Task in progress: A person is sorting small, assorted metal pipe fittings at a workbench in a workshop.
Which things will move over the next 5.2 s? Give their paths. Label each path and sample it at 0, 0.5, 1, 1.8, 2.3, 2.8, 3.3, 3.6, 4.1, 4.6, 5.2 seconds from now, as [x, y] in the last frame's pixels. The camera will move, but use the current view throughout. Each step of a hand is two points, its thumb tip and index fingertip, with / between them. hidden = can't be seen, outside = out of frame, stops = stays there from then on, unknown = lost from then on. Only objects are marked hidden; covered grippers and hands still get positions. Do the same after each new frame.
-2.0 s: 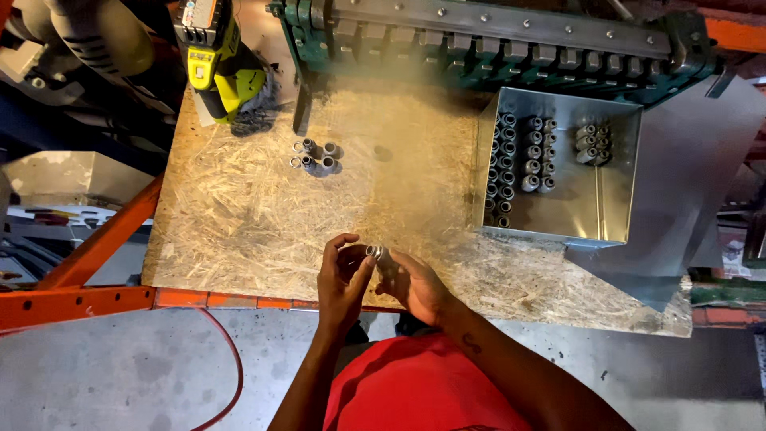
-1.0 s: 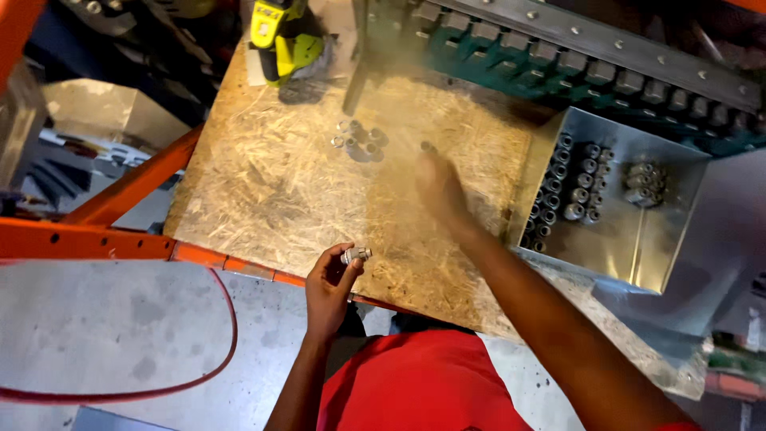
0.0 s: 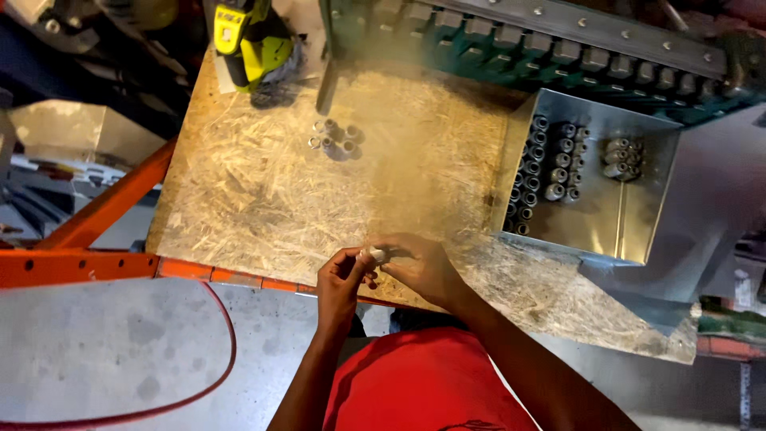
threaded metal fitting with locknut: [369, 256] [392, 256] [414, 258] [416, 255] [429, 256] [434, 256] [445, 263] [451, 267] [460, 265] [509, 235] [548, 210]
metal sleeve cap: [379, 255] [408, 258] [428, 264] [430, 258] [444, 260] [448, 261] [459, 268] [469, 271] [479, 266] hidden hidden
left hand: [368, 255]/[371, 251] [403, 268]/[392, 245] [421, 268]/[412, 246] [430, 271]/[419, 241] [437, 270]/[433, 231] [442, 269]/[441, 246] [452, 276]/[445, 260] [457, 278]/[454, 260] [464, 276]/[459, 257] [465, 280]/[472, 268] [419, 288]/[426, 275]
right hand: [377, 265]/[374, 241] [404, 268]/[407, 246] [428, 252]/[419, 262] [433, 254]/[426, 249] [445, 257]/[440, 248] [450, 257]/[445, 248] [454, 259]/[449, 250] [462, 264]/[450, 278] [471, 275]/[468, 251] [481, 263]/[458, 268] [539, 211]/[553, 208]

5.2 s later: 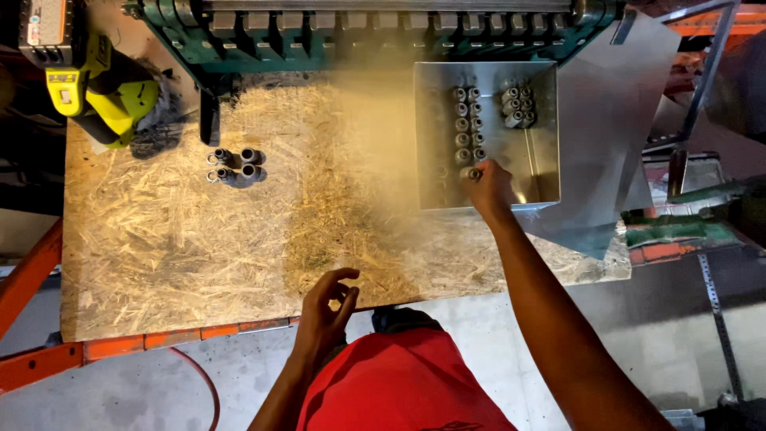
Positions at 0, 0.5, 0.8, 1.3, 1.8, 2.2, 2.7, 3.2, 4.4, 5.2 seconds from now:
thin metal locknut ring: [212, 176] [212, 176] [212, 176] [213, 175] [212, 202] [212, 224] [212, 252] [234, 245] hidden [291, 266]
threaded metal fitting body: [224, 175] [224, 175] [224, 175] [224, 175] [224, 175] [224, 175] [231, 192] [247, 245] [290, 257] [298, 266]
left hand: [355, 291]/[359, 275] [333, 290]/[339, 281] [291, 254]/[290, 245] [220, 190]/[212, 180] [218, 199]/[217, 195] [215, 240]/[215, 242] [210, 253]/[213, 253] [230, 245]/[242, 236] [266, 267]/[276, 253] [263, 271]/[263, 250]
right hand: [462, 178]/[474, 171] [458, 175]/[471, 170] [460, 175]/[474, 169] [461, 180]/[474, 171] [309, 202]/[309, 187] [226, 191]/[209, 174] [213, 205]/[214, 181] [237, 252]/[235, 233] [293, 247]/[287, 263] [298, 254]/[286, 269]

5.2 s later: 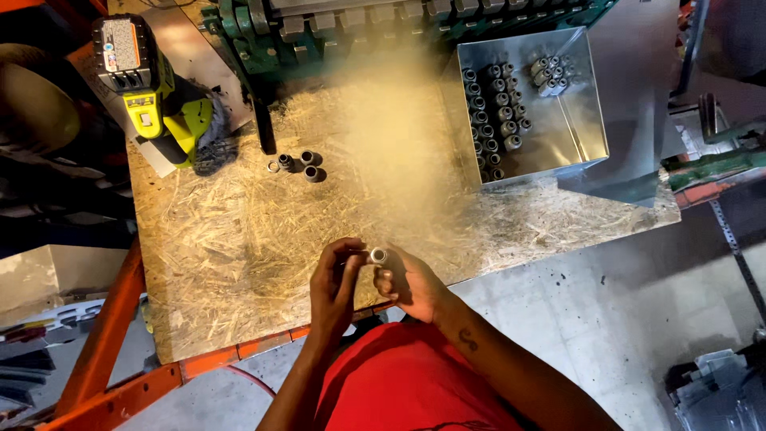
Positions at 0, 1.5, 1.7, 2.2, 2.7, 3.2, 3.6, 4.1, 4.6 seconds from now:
thin metal locknut ring: [378, 255] [413, 250] [412, 246] [411, 244] [401, 245] [375, 252] [326, 268] [318, 280] [350, 248]
threaded metal fitting body: [378, 256] [409, 251] [409, 247] [408, 245] [399, 246] [375, 252] [335, 265] [329, 274] [354, 247]
metal sleeve cap: [311, 172] [311, 172] [311, 172] [311, 172] [311, 172] [311, 172] [311, 172] [313, 178] [359, 240]
left hand: [363, 261]/[358, 242] [396, 256]/[391, 236] [406, 256]/[394, 232] [400, 253]/[390, 229] [401, 255]/[386, 229] [386, 260]/[373, 239] [335, 271]/[324, 260] [325, 282]/[316, 272] [355, 250]/[343, 242]
right hand: [382, 243]/[373, 259] [415, 241]/[404, 254] [415, 236]/[404, 249] [412, 232]/[401, 246] [406, 234]/[393, 252] [378, 236]/[377, 240] [337, 201]/[335, 190] [317, 188]/[307, 172] [367, 245]/[368, 233]

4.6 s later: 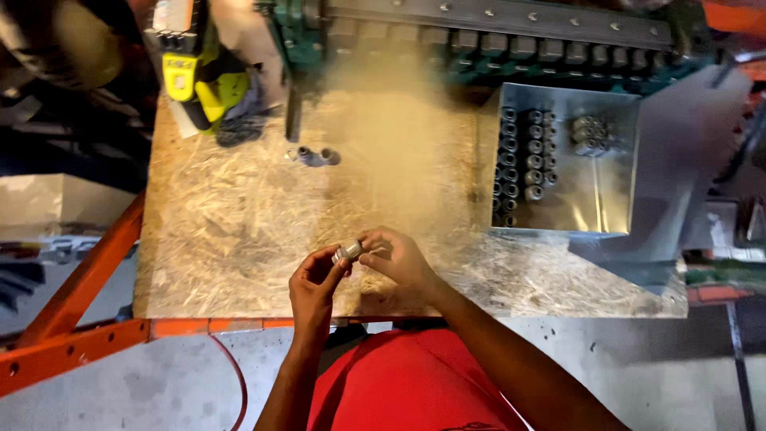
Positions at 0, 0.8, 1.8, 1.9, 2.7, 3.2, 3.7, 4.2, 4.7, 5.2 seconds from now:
thin metal locknut ring: [341, 255] [399, 261] [417, 256] [422, 258] [439, 265] [448, 264] [461, 265] hidden hidden hidden
threaded metal fitting body: [346, 254] [404, 260] [428, 254] [430, 258] [449, 264] [459, 264] [474, 265] [484, 265] [498, 268] [507, 267]
metal sleeve cap: [353, 249] [415, 260] [440, 252] [441, 257] [462, 265] [474, 264] [489, 265] [498, 266] [512, 269] [523, 268]
left hand: [345, 259]/[336, 247] [407, 271]/[397, 250] [426, 267]/[418, 250] [431, 269]/[423, 251] [447, 274]/[438, 258] [458, 274]/[450, 259] [467, 274]/[458, 260] [478, 272]/[470, 260] [494, 277]/[485, 260] [505, 283]/[493, 262]
right hand: [359, 256]/[364, 244] [415, 242]/[414, 271] [445, 260]/[443, 246] [453, 249]/[450, 264] [464, 269]/[463, 262] [478, 266]/[472, 274] [491, 276]/[483, 258] [491, 280]/[491, 249] [507, 285]/[503, 258] [528, 277]/[512, 270]

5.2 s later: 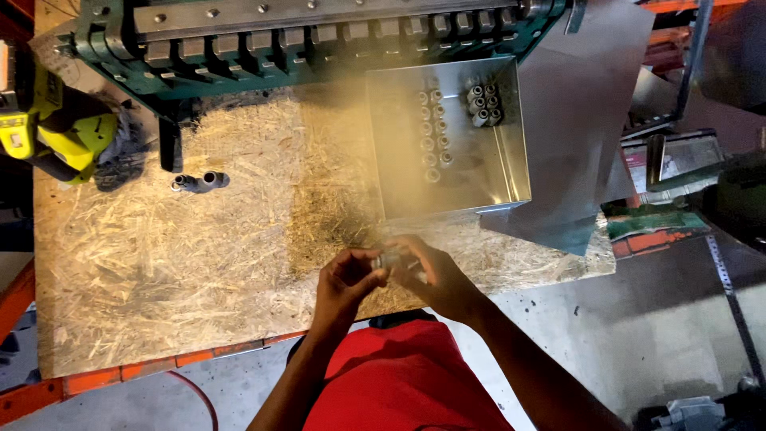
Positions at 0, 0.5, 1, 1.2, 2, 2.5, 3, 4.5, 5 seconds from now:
threaded metal fitting body: [381, 261] [396, 268] [389, 258] [392, 260] [460, 175] [449, 173] [441, 172] stops
metal sleeve cap: [390, 260] [405, 269] [399, 257] [401, 259] hidden hidden hidden hidden hidden
thin metal locknut ring: [176, 186] [176, 186] [176, 186] [176, 186] [176, 186] [176, 186] [176, 186] hidden [184, 245]
threaded metal fitting body: [183, 182] [183, 182] [183, 182] [183, 182] [183, 182] [183, 182] [183, 182] hidden [210, 238]
left hand: [390, 276]/[380, 256] [406, 283]/[394, 259] [394, 268]/[386, 256] [397, 272]/[385, 255] [358, 273]/[358, 262] [338, 276]/[340, 270] [272, 259]/[273, 254] [193, 221]/[189, 224] [196, 250]/[198, 250]
right hand: [392, 269]/[387, 263] [411, 258]/[403, 285] [398, 275]/[393, 250] [402, 272]/[393, 259] [446, 181]/[457, 173] [448, 177]/[453, 172] [427, 179]/[438, 164] [182, 190]/[175, 174] [205, 250]/[203, 229]

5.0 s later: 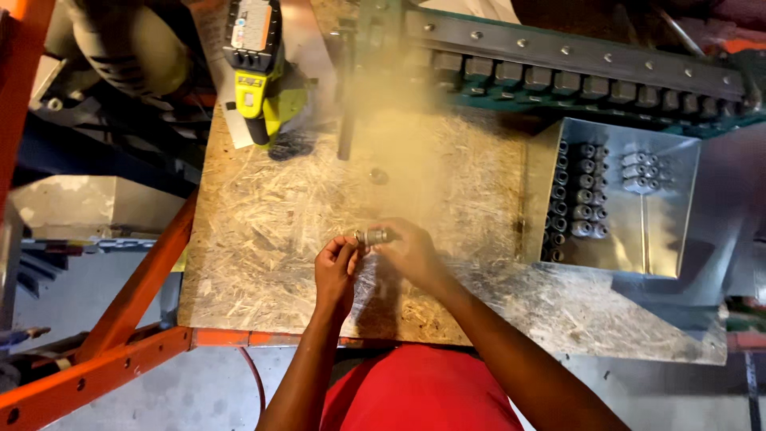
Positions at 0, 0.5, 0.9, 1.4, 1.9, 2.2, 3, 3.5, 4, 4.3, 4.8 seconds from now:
thin metal locknut ring: [357, 237] [384, 254] [405, 272] [402, 268] [404, 268] [406, 266] [394, 275] [390, 276] [385, 282] [367, 282] [331, 297]
threaded metal fitting body: [377, 236] [400, 257] [407, 271] [401, 269] [403, 267] [405, 266] [395, 273] [392, 273] [388, 282] [372, 280] [345, 292]
left hand: [356, 242]/[355, 242] [381, 257]/[380, 244] [401, 279]/[402, 263] [399, 276]/[393, 262] [388, 267]/[383, 240] [389, 271]/[387, 239] [384, 277]/[383, 249] [387, 282]/[382, 252] [379, 288]/[385, 270] [372, 291]/[367, 273] [339, 299]/[333, 284]
right hand: [372, 246]/[371, 225] [394, 264]/[391, 245] [410, 256]/[403, 267] [408, 258]/[395, 274] [411, 253]/[397, 272] [414, 252]/[397, 270] [404, 260]/[392, 274] [401, 261]/[393, 275] [390, 261]/[385, 276] [372, 256]/[372, 267] [372, 187]/[378, 169]

